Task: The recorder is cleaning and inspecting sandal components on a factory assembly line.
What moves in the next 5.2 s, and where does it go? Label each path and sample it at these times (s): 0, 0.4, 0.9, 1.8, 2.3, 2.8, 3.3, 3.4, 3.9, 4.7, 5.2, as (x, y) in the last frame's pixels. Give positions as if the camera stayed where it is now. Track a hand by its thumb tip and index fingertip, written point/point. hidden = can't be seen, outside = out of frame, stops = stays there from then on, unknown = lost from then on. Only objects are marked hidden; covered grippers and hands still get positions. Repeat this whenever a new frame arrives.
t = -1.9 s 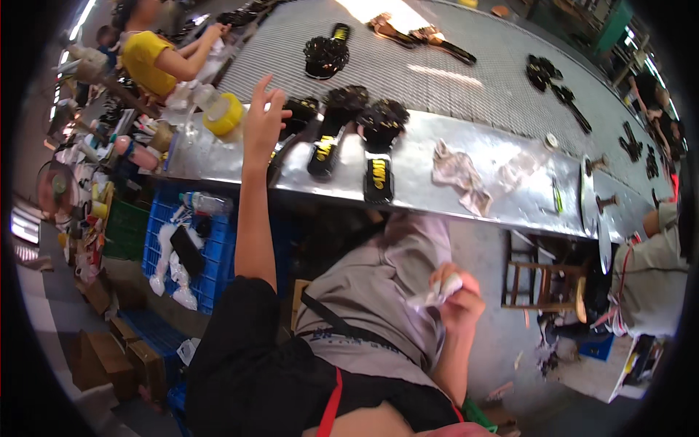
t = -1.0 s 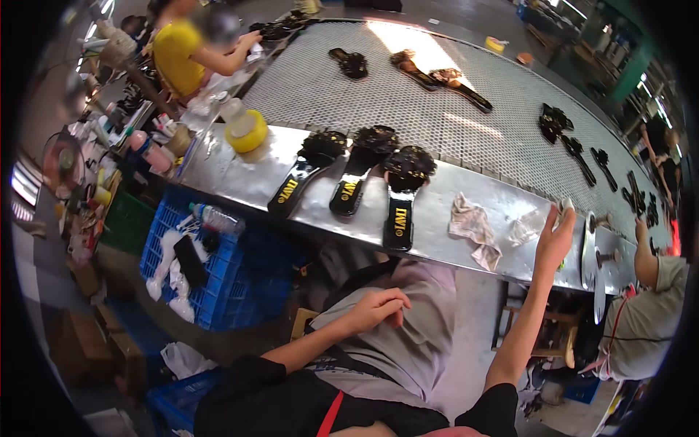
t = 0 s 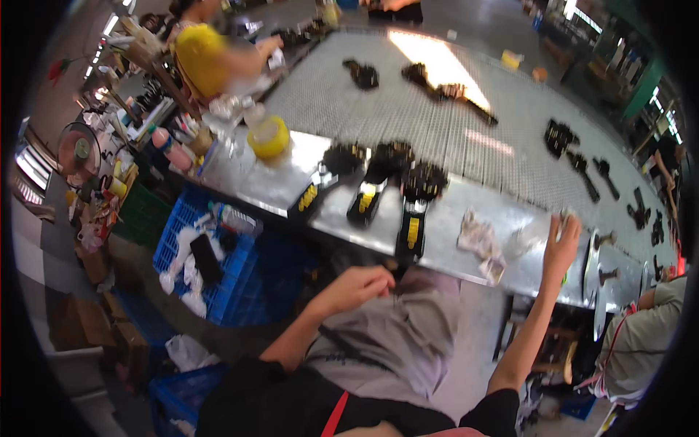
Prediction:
small white wiping cloth: (566, 219) (517, 282) (469, 307) (410, 287) (431, 284) (427, 296) (443, 297) (446, 297) (455, 294) (469, 296) (453, 306)
black sandal with fabric flower: (417, 210) (417, 210) (416, 217) (415, 242) (414, 239) (419, 247) (419, 255) (422, 257) (434, 262) (420, 220) (420, 220)
left hand: (386, 282)/(390, 285) (375, 273)/(380, 270) (415, 265)/(401, 222) (402, 294)/(394, 241) (404, 292)/(385, 230) (405, 295)/(388, 229) (394, 311)/(394, 266) (391, 313)/(399, 284) (394, 322)/(417, 318) (397, 247)/(390, 213) (368, 212)/(344, 180)
right hand: (556, 218)/(567, 216) (516, 283)/(520, 272) (474, 309)/(472, 295) (411, 310)/(406, 287) (429, 297)/(431, 279) (424, 308)/(424, 284) (436, 307)/(441, 288) (438, 306)/(444, 288) (450, 302)/(454, 285) (459, 304)/(468, 287) (446, 314)/(452, 300)

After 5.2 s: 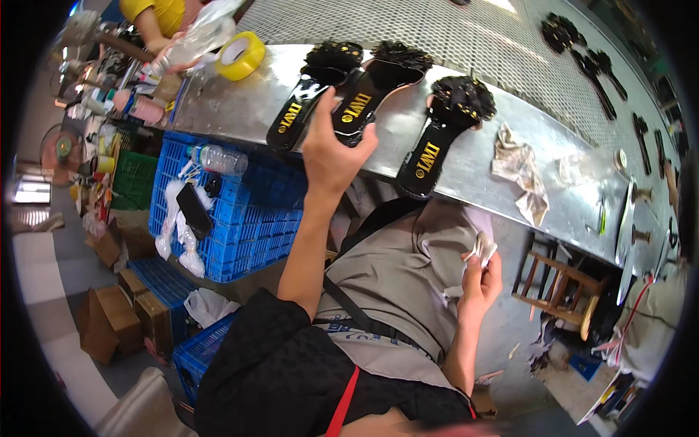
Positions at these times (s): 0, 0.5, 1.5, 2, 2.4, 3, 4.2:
small white wiping cloth: (482, 249) (548, 240) (439, 297) (411, 283) (406, 279) (435, 313) (461, 297)
black sandal with fabric flower: (374, 91) (481, 256) (408, 297) (411, 295) (405, 291) (403, 287) (386, 279)
left hand: (370, 129)/(333, 90) (424, 309)/(430, 281) (430, 218)/(452, 223) (428, 217)/(448, 222) (419, 213)/(437, 220) (412, 207)/(432, 213) (399, 197)/(431, 188)
right hand: (474, 259)/(481, 240) (542, 254)/(528, 235) (443, 306)/(441, 294) (417, 307)/(408, 287) (416, 304)/(406, 283) (445, 323)/(431, 314) (477, 303)/(461, 299)

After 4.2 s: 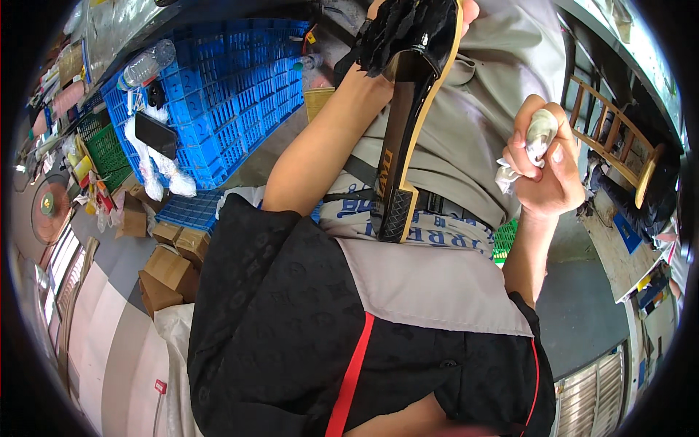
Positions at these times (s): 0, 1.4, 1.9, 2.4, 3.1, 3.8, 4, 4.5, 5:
small white wiping cloth: (537, 137) hidden hidden hidden (547, 89) (530, 97) (545, 108) (572, 168) (598, 187)
black sandal with fabric flower: (410, 109) (466, 125) (469, 127) (455, 113) (419, 101) (430, 104) (454, 109) (480, 130) (526, 160)
left hand: outside outside/(472, 23) (485, 13)/(477, 21) outside outside outside outside outside/(515, 1) outside/(555, 36)

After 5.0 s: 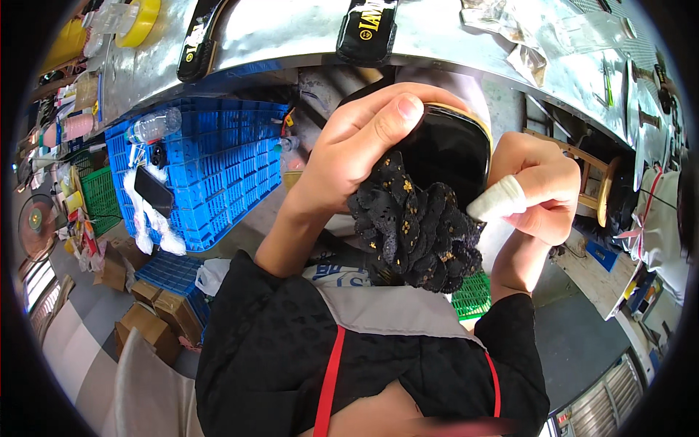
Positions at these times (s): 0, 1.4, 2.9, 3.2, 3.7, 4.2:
small white wiping cloth: (497, 201) (604, 106) (591, 75) (624, 23) (596, 41) (440, 17)
black sandal with fabric flower: (369, 27) (369, 27) (369, 27) (369, 27) (441, 34) (453, 40)
black sandal with fabric flower: (431, 197) (389, 176) outside outside stops
left hand: (418, 89)/(455, 108) (389, 97)/(413, 94) outside (388, 2)/outside outside outside
right hand: (504, 224)/(479, 204) (600, 107)/(607, 83) (621, 50)/(614, 48) unknown

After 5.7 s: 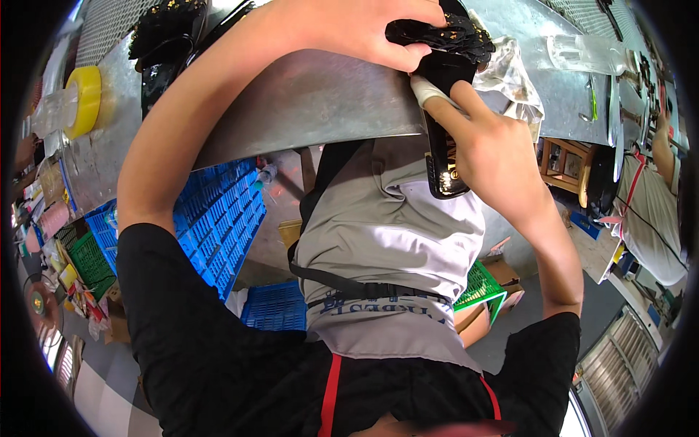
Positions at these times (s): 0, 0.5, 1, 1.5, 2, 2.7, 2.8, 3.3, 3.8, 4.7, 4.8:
small white wiping cloth: (426, 92) (434, 63) (422, 64) (427, 72) (421, 65) (483, 86) (475, 85) (436, 86) (434, 94) (434, 83) (425, 61)
black sandal with fabric flower: (448, 93) (437, 106) (430, 112) (432, 110) (431, 112) (444, 100) (441, 102) (433, 112) (430, 111) (433, 109) (430, 104)
left hand: (419, 51)/(439, 23) (421, 43)/(432, 20) (422, 42)/(436, 19) (423, 37)/(437, 22) (416, 31)/(432, 19) (428, 36)/(429, 23) (428, 39)/(435, 22) (419, 57)/(440, 25) (429, 53)/(439, 26) (434, 44)/(445, 24) (429, 37)/(441, 17)
right hand: (463, 130)/(431, 93) (436, 76)/(432, 65) (430, 78)/(420, 62) (429, 83)/(421, 69) (421, 78)/(416, 61) (477, 87)/(469, 77) (471, 85)/(465, 75) (451, 116)/(437, 88) (461, 127)/(433, 92) (467, 119)/(439, 79) (467, 114)/(439, 71)

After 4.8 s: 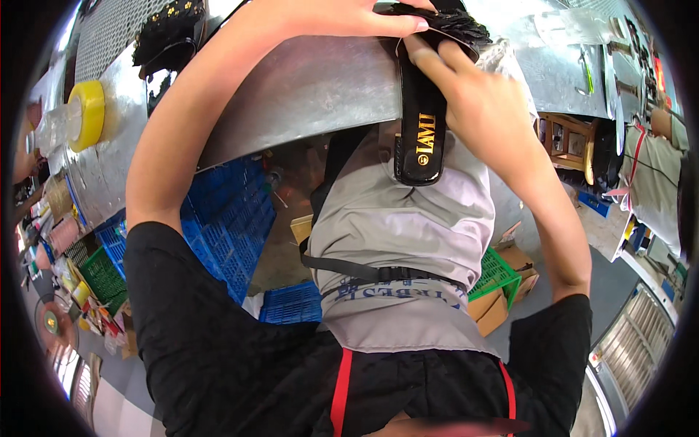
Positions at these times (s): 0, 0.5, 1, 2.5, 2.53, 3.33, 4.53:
small white wiping cloth: (417, 49) (417, 52) (419, 52) (606, 32) (605, 30) (573, 54) (420, 50)
clear plastic bottle: (571, 27) (571, 27) (571, 27) (574, 32) (573, 31) (604, 18) (582, 38)
left hand: (418, 25)/(427, 6) (423, 30)/(433, 6) (421, 29)/(434, 6) (346, 164)/(356, 156) (347, 166)/(358, 157) (360, 174)/(371, 167) (394, 15)/outside
right hand: (463, 95)/(431, 57) (462, 99)/(429, 63) (459, 94)/(426, 57) (592, 16)/(608, 22) (590, 15)/(606, 20) (600, 42)/(602, 44) (438, 80)/(421, 54)

